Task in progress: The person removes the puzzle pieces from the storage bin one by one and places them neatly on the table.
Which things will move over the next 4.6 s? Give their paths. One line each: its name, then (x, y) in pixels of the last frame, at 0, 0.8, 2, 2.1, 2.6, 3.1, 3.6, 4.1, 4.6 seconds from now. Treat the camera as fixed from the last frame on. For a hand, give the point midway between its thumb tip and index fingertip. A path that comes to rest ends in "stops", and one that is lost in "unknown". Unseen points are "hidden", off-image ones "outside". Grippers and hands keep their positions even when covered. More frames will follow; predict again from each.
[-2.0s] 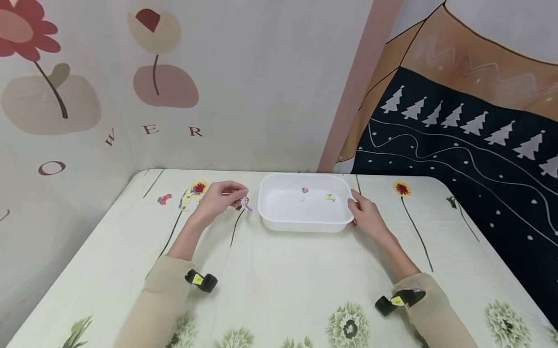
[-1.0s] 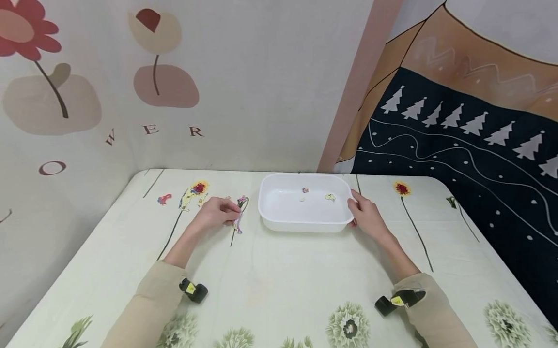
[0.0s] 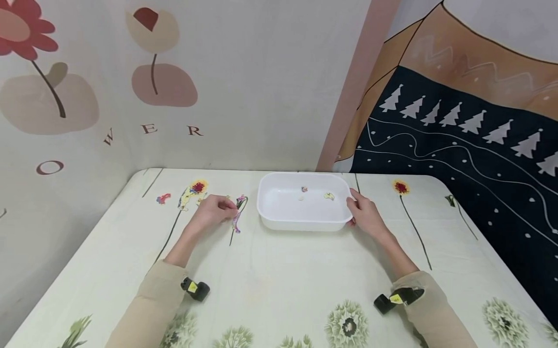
left hand: (228, 211) (242, 192) (288, 187) (290, 188) (295, 189) (295, 194) (296, 202) (297, 200) (298, 193)

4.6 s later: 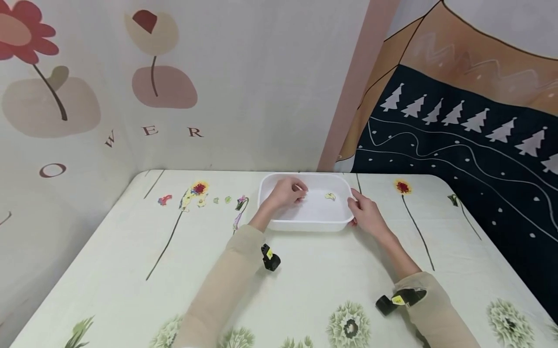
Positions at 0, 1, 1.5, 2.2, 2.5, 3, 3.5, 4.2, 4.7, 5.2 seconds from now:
tiny pale peach puzzle piece: (305, 193) (286, 185) (257, 188) (230, 208) (223, 217) stops
left hand: (298, 193) (279, 184) (250, 185) (222, 207) (215, 216) (216, 221) (215, 220) (208, 217) (216, 211) (236, 205)

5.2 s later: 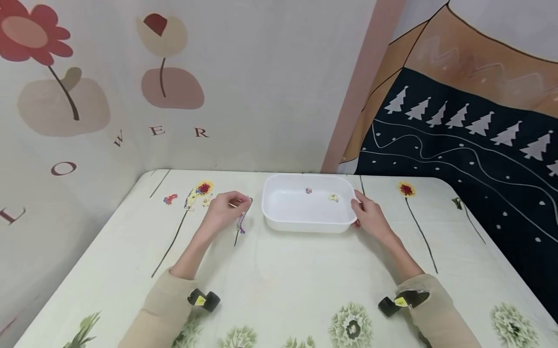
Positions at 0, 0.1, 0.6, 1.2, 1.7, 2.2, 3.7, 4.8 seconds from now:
left hand: (240, 204) (245, 203) (270, 197) (294, 191) (303, 187) (304, 186) (300, 202) (300, 183)

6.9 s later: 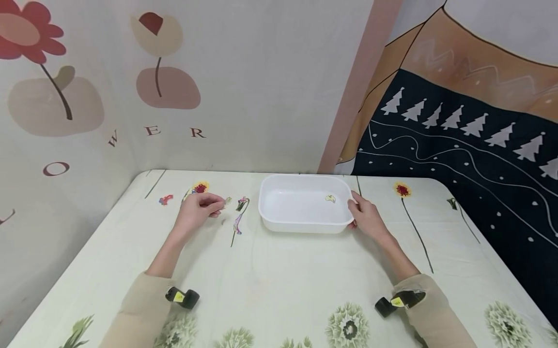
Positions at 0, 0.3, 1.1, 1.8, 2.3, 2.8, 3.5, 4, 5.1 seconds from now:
small pink and blue puzzle piece: (224, 204) (217, 214) (212, 221) stops
left hand: (215, 204) (208, 214) (203, 222) (199, 216) (209, 209) (229, 206) (268, 200) (287, 196) (317, 189)

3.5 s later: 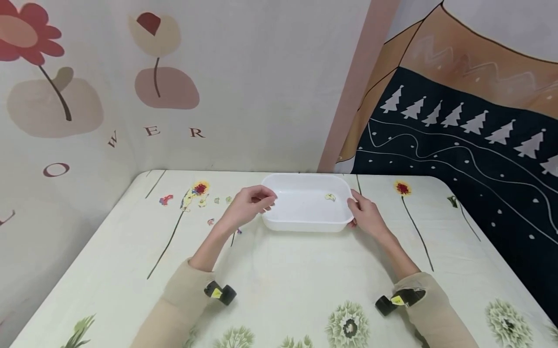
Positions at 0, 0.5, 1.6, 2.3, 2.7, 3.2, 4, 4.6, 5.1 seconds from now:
yellow and white puzzle piece: (330, 197) (330, 197) (330, 197) (330, 197) (332, 199) (335, 204) (327, 194) (320, 187) (303, 186)
left hand: (267, 200) (286, 195) (317, 189) (325, 191) (325, 198) (326, 205) (318, 192) (311, 187) (295, 186)

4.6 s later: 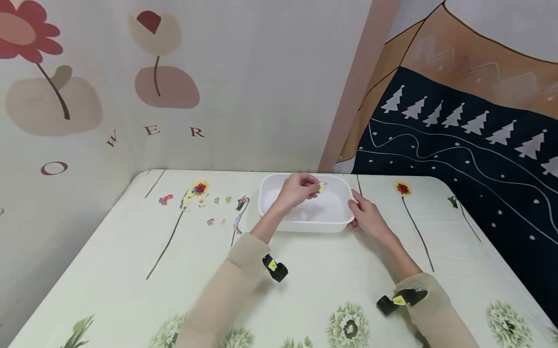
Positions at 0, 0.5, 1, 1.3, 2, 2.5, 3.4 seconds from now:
yellow and white puzzle piece: (321, 187) (304, 186) (275, 187) (259, 189) (226, 197) (204, 212) (190, 221)
left hand: (312, 187) (295, 185) (265, 186) (249, 186) (215, 196) (193, 212) (178, 222)

